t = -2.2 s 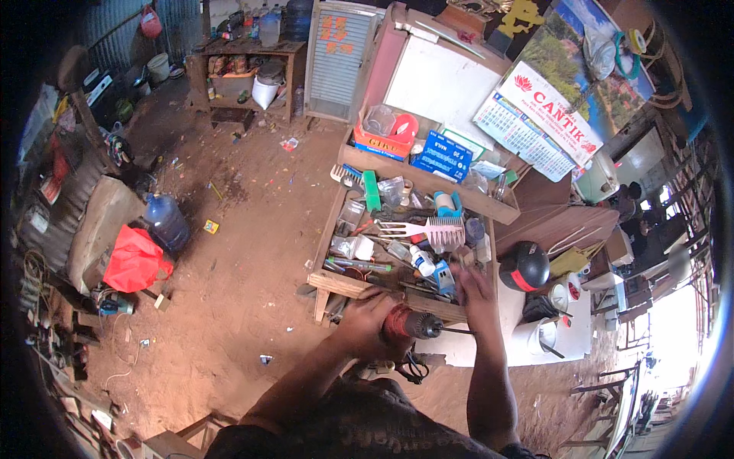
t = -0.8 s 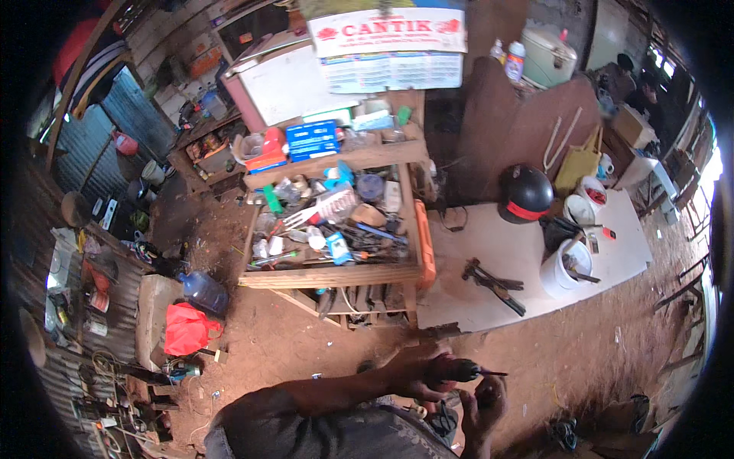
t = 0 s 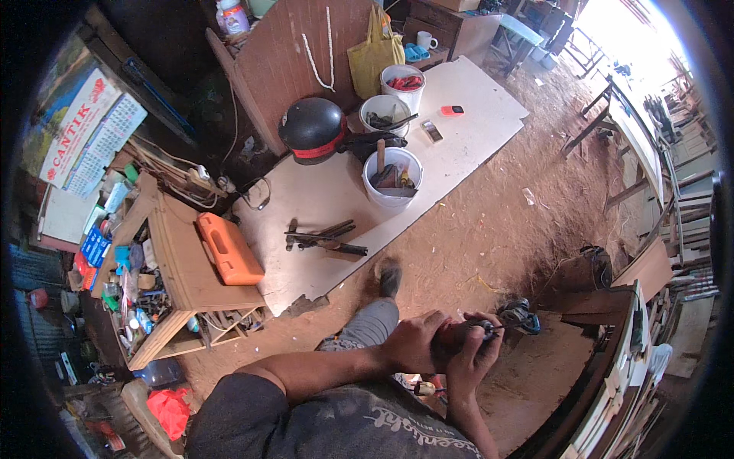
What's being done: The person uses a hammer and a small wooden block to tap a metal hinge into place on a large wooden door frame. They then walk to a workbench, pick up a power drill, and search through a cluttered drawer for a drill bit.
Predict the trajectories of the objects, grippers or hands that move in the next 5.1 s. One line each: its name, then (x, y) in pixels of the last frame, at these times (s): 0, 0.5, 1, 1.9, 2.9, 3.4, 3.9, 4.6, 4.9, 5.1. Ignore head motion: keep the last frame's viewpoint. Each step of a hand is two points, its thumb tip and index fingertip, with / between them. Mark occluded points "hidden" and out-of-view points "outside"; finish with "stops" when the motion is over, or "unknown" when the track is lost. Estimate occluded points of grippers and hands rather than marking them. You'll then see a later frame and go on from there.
red power drill: (456, 341) (509, 183) (481, 115) (464, 119) (444, 121) stops
white tool bucket with red label: (392, 178) (392, 178) (391, 180) (375, 203) (342, 184) stops
bunch of wrenches and green-handled screwdriver: (390, 122) (390, 122) (390, 122) (390, 122) (390, 122) (390, 122) (381, 134) (404, 123) (417, 131) (427, 147)
left hand: (453, 356)/(449, 322) (470, 234)/(460, 197) (404, 215)/(396, 197) (377, 232)/(375, 249) (370, 242)/(365, 259) (423, 211)/(413, 224) (404, 130)/(413, 132) (427, 120)/(434, 126) (460, 144)/(451, 149) (446, 146)/(433, 152)
right hand: (480, 327)/(477, 316) (580, 203)/(563, 200) (537, 125)/(522, 133) (479, 126)/(479, 135) (465, 136)/(460, 134) (467, 132)/(464, 129) (381, 129)/(379, 129) (405, 126)/(405, 129) (420, 128)/(421, 133) (435, 149)/(428, 146)

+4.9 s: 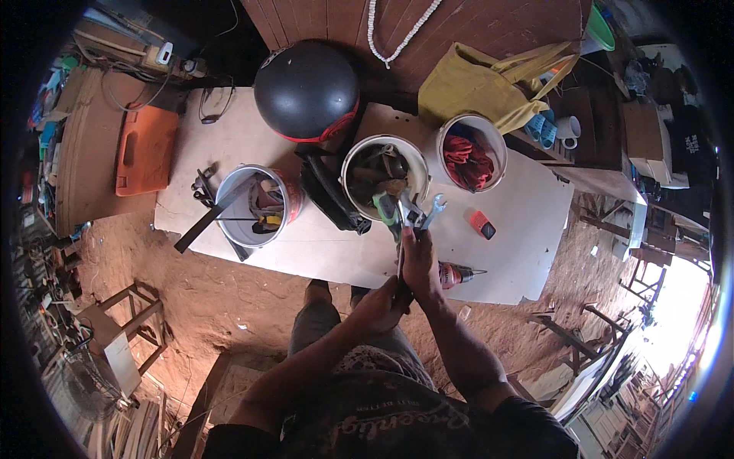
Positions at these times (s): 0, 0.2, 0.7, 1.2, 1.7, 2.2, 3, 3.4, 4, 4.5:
bunch of wrenches and green-handled screwdriver: (404, 229) (385, 260) (311, 293) (353, 251) (353, 240) (348, 251) (346, 257) (336, 248) (329, 255) (360, 229)
bunch of rusty metal hand tools: (385, 170) (385, 170) (385, 170) (386, 176) (400, 196) (458, 236) (413, 275) (392, 272) (353, 279) (365, 281)
left hand: (412, 301)/(405, 285) (392, 293)/(383, 271) (325, 279)/(326, 291) (376, 246)/(372, 234) (375, 236)/(372, 224) (372, 249)/(369, 250) (355, 252)/(371, 244) (336, 253)/(366, 245) (335, 261)/(347, 258) (418, 243)/(418, 242)
right hand: (408, 234)/(407, 232) (385, 275)/(392, 256) (377, 209)/(369, 194) (380, 177)/(378, 167) (398, 207)/(392, 180) (427, 258)/(433, 237) (400, 274)/(406, 258) (371, 279)/(378, 258) (349, 303)/(355, 248) (356, 285)/(381, 240)

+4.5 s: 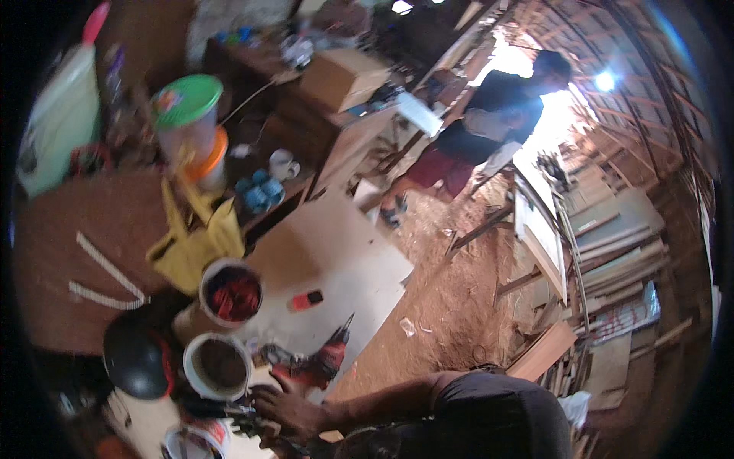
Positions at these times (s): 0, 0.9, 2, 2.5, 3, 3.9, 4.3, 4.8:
bunch of wrenches and green-handled screwdriver: (229, 413) (265, 378) (257, 391) (226, 379) (256, 370) (324, 367) stops
bunch of rusty metal hand tools: (270, 430) hidden (249, 355) (212, 355) (227, 359) stops
left hand: (273, 374)/(279, 369) (335, 334)/(333, 333) (230, 370)/(237, 361) (225, 376)/(225, 373) (255, 368)/(245, 372) (387, 344)/(382, 340) (392, 349)/(384, 345) (339, 401)/(325, 406)
right hand: (272, 436)/(250, 402) (269, 393)/(252, 383) (234, 360)/(232, 363) (204, 366)/(202, 380) (299, 348)/(294, 354) (354, 333)/(353, 337) (365, 338)/(364, 340) (374, 342)/(370, 338)

